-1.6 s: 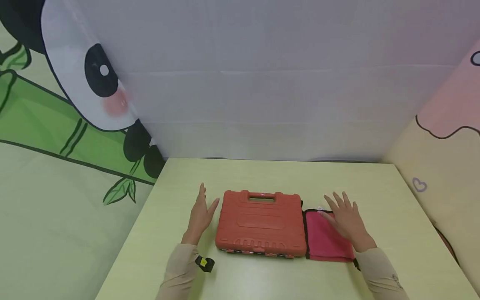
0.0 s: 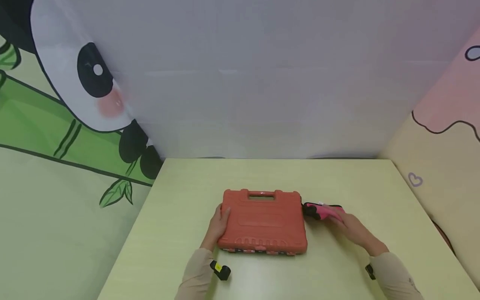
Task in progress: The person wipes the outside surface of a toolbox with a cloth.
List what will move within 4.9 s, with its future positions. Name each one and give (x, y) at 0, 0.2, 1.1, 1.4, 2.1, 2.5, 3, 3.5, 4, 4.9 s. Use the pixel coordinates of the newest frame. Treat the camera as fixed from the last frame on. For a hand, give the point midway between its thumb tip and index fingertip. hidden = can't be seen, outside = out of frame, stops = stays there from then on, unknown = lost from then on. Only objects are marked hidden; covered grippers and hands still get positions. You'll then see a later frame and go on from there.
pink cloth with black trim: (323, 212) (319, 195) (291, 224) (290, 223) (265, 222) (251, 222) (250, 221) hidden hidden (286, 231)
left hand: (220, 204) (219, 203) (218, 204) (219, 203) (219, 204) (219, 204) (218, 205) (218, 206) (216, 207) (211, 209)
right hand: (316, 211) (316, 190) (278, 216) (272, 216) unknown

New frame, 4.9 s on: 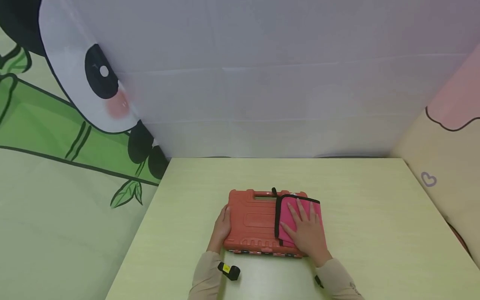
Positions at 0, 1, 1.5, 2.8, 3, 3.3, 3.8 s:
pink cloth with black trim: (299, 221) hidden hidden hidden (252, 208) (252, 210) hidden

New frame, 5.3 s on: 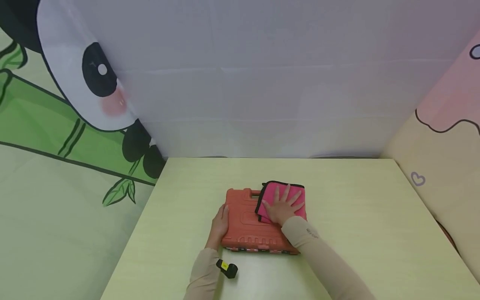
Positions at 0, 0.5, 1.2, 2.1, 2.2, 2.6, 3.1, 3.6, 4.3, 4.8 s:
pink cloth with black trim: (282, 203) (264, 204) (248, 209) (269, 211) (272, 210) (285, 210) (289, 206) (281, 206) (253, 215) (252, 220)
right hand: (263, 193) (244, 195) (226, 203) (253, 206) (257, 205) (272, 203) (272, 206) (254, 214) (225, 223) (232, 216)

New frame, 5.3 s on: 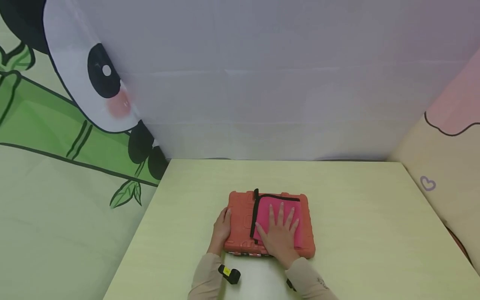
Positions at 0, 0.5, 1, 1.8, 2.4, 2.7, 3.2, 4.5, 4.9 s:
pink cloth with black trim: (277, 221) (294, 229) (295, 227) (294, 231) (260, 239) (252, 238) (257, 237) (303, 230) (305, 211)
right hand: (257, 214) (274, 220) (276, 222) (268, 229) (233, 239) (225, 237) (233, 235) (301, 224) (305, 207)

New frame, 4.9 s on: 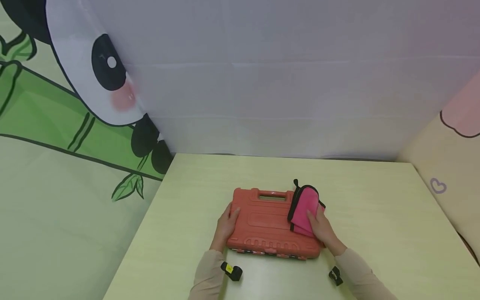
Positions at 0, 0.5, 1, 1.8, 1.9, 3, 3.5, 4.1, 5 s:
pink cloth with black trim: (306, 210) (304, 196) (303, 198) (307, 217) (309, 222) (308, 221) (305, 203) (299, 197) (247, 200)
right hand: (306, 205) (302, 191) (302, 201) (308, 217) (309, 222) (306, 218) (304, 201) (290, 191) (239, 192)

